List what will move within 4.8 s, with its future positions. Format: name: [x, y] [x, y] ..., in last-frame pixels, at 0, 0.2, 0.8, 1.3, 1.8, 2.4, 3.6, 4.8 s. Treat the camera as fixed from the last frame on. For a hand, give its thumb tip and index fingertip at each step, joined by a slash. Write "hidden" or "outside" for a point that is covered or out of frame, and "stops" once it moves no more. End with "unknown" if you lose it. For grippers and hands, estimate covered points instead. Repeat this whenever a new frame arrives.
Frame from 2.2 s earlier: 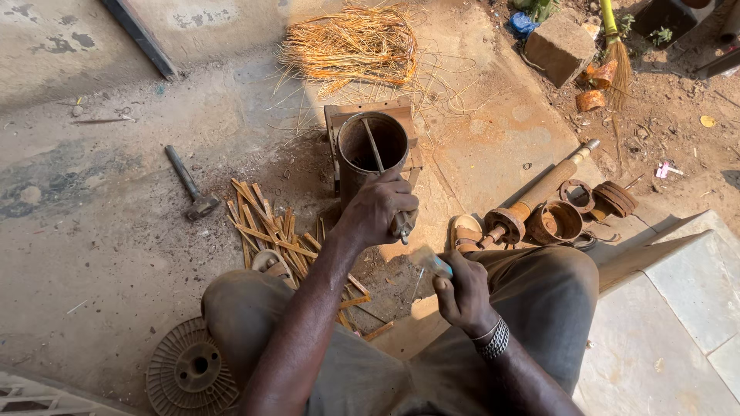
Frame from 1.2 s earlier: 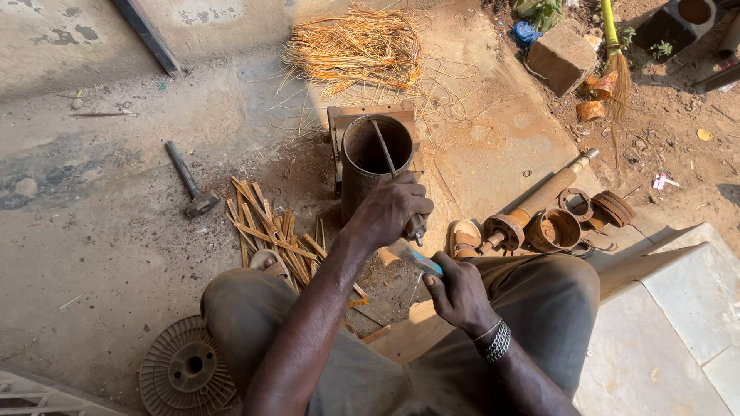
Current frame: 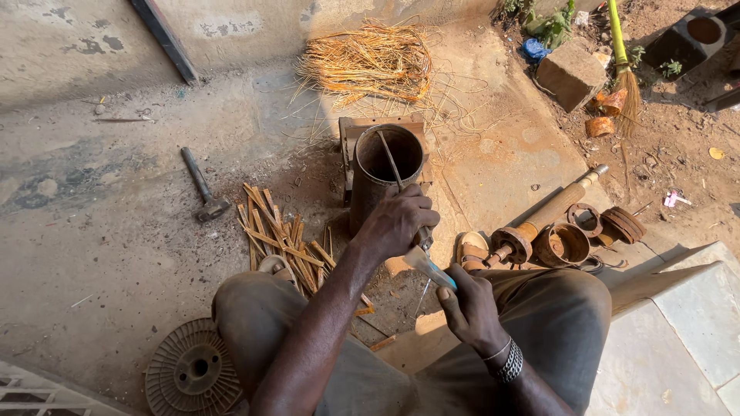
long screwdriver with brown handle: [405, 194] [402, 192] [392, 192] [393, 197] [388, 199] [386, 198] [394, 194] [402, 194]
blue flat metal chisel: [441, 276] [438, 271] [431, 268] [448, 295] [456, 311] [441, 322] [423, 267] [436, 262]
left hand: [431, 230]/[428, 229] [433, 226]/[424, 228] [420, 225]/[414, 227] [415, 228]/[412, 230] [411, 230]/[410, 231] [402, 235]/[399, 231] [412, 233]/[404, 233] [423, 240]/[411, 235]
right hand: [439, 285]/[449, 288] [435, 284]/[443, 286] [429, 276]/[444, 281] [441, 305]/[444, 289] [450, 311]/[446, 300] [429, 310]/[435, 300] [424, 280]/[439, 282] [438, 277]/[452, 283]

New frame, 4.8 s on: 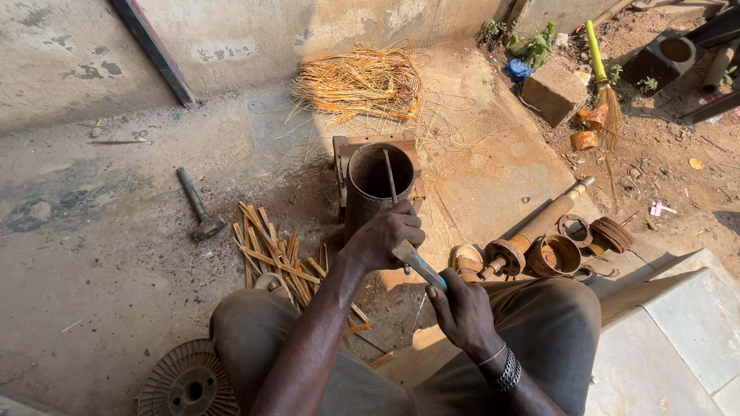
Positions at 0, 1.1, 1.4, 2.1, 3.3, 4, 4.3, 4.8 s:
long screwdriver with brown handle: [397, 209] [407, 223] [458, 279] [474, 289] [457, 290] [429, 238] [398, 221] [396, 226]
blue flat metal chisel: [431, 275] [467, 281] [470, 279] [483, 283] [468, 285] [448, 270] [453, 280] [463, 283]
left hand: [418, 253]/[406, 249] [424, 270]/[423, 265] [457, 364]/[469, 352] [367, 205]/[358, 205] [403, 213]/[391, 185] [459, 303]/[477, 295] [425, 256]/[436, 248] [412, 281]/[414, 269]
right hand: [433, 290]/[448, 296] [446, 290]/[447, 296] [484, 268]/[446, 254] [471, 275]/[463, 265] [459, 281]/[449, 273] [434, 281]/[433, 263] [446, 276]/[444, 279] [460, 281]/[448, 270]

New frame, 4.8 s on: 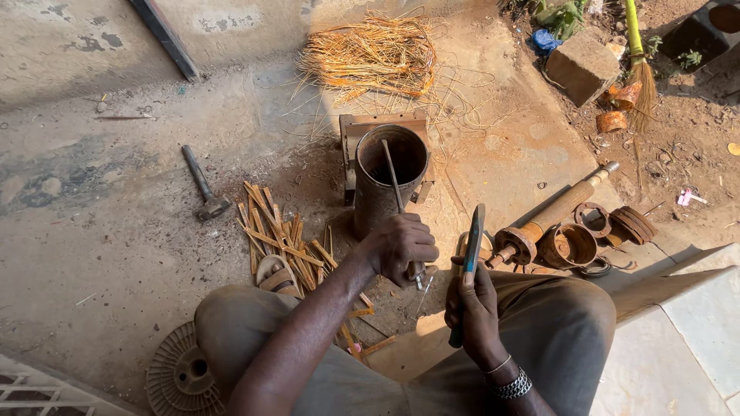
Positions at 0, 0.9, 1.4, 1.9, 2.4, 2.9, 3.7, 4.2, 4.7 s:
long screwdriver with brown handle: [401, 214] [401, 195] [408, 191] [408, 194] [403, 197] [401, 193] [411, 193] stops
blue flat metal chisel: [468, 275] [450, 277] [483, 298] [472, 332] [442, 284] [475, 333] [449, 284] [462, 281] [454, 271]
left hand: [416, 271]/[418, 259] [433, 241]/[421, 238] [436, 233]/[430, 229] [434, 238]/[426, 235] [435, 237]/[428, 239] [435, 237]/[426, 235] [444, 239]/[433, 239] [448, 246]/[442, 242] [431, 234]/[444, 219]
right hand: [465, 273]/[453, 261] [444, 290]/[435, 282] [470, 305]/[465, 299] [458, 330]/[459, 315] [439, 297]/[442, 284] [461, 336]/[457, 315] [442, 296]/[454, 299] [454, 292]/[458, 298] [448, 279]/[452, 288]

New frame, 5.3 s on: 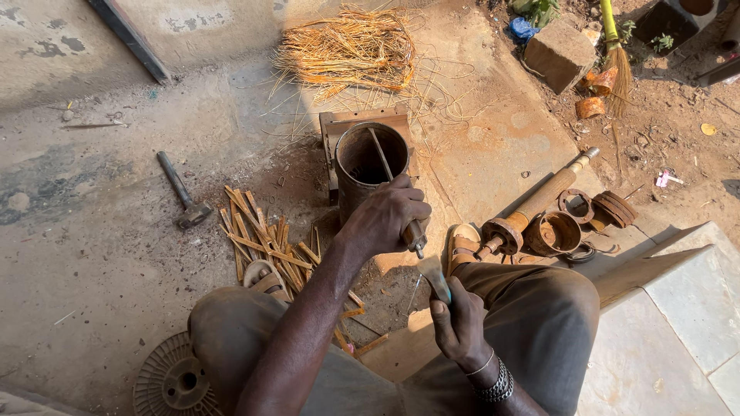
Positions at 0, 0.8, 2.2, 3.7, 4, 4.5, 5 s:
blue flat metal chisel: [441, 289] [465, 331] [461, 285] [441, 277] [441, 277] [443, 271] [461, 281]
right hand: [433, 295]/[439, 298] [460, 342]/[454, 320] [453, 294]/[451, 292] [437, 288]/[439, 289] [435, 287]/[439, 290] [437, 283]/[433, 291] [457, 295]/[446, 298]

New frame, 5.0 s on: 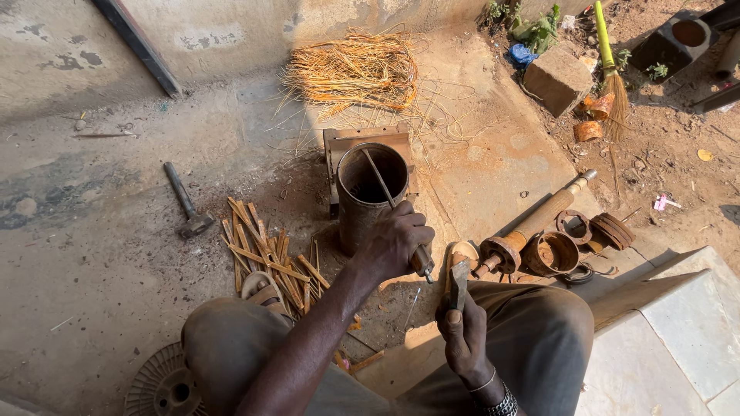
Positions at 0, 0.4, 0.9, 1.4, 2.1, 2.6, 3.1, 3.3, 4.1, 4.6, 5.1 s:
blue flat metal chisel: [458, 298] [443, 295] [438, 292] [484, 380] [446, 295] [437, 292] [482, 383] [457, 303] [444, 291] [435, 293] [435, 295]
left hand: [428, 245]/[416, 246] [422, 242]/[412, 245] [423, 238]/[415, 242] [430, 239]/[414, 238] [434, 242]/[424, 239] [431, 238]/[413, 243] [427, 240]/[412, 242] [422, 239]/[413, 242] [425, 240]/[412, 245] [439, 247]/[455, 221] [428, 254]/[451, 232]
right hand: [454, 311]/[443, 315] [439, 307]/[433, 309] [433, 305]/[432, 309] [486, 392]/[465, 354] [442, 310]/[434, 310] [432, 303]/[432, 308] [477, 392]/[466, 357] [446, 309]/[440, 306] [440, 302]/[437, 305] [428, 302]/[433, 310] [429, 307]/[434, 314]

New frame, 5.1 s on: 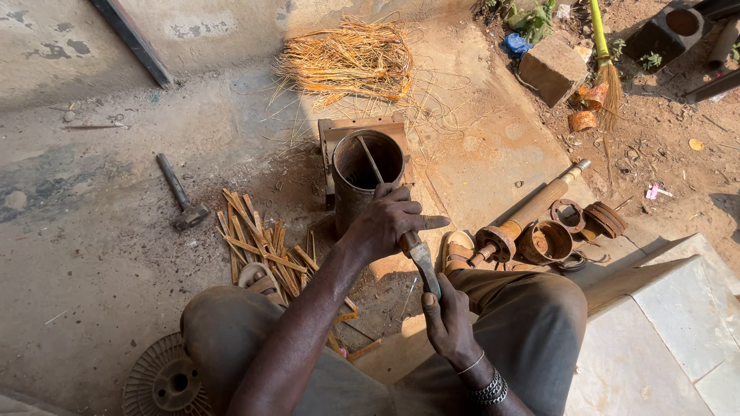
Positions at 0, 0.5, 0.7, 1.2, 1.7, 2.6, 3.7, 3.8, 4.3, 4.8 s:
blue flat metal chisel: [431, 283] [433, 325] [430, 278] [454, 336] [442, 289] [431, 287] [444, 320] [437, 299] [430, 318] [423, 295]
left hand: [425, 242]/[447, 221] [421, 233]/[426, 226] [417, 233]/[422, 231] [417, 241]/[420, 230] [416, 238]/[422, 233] [412, 244]/[419, 239] [405, 237]/[420, 228] [406, 241]/[418, 232] stops
right hand: [425, 294]/[431, 301] [420, 318]/[425, 310] [422, 286]/[437, 292] [434, 323]/[440, 312] [429, 296]/[435, 295] [424, 298]/[425, 282] [447, 312]/[453, 293] [436, 304]/[447, 286] [430, 318]/[438, 297] [427, 299]/[435, 292]

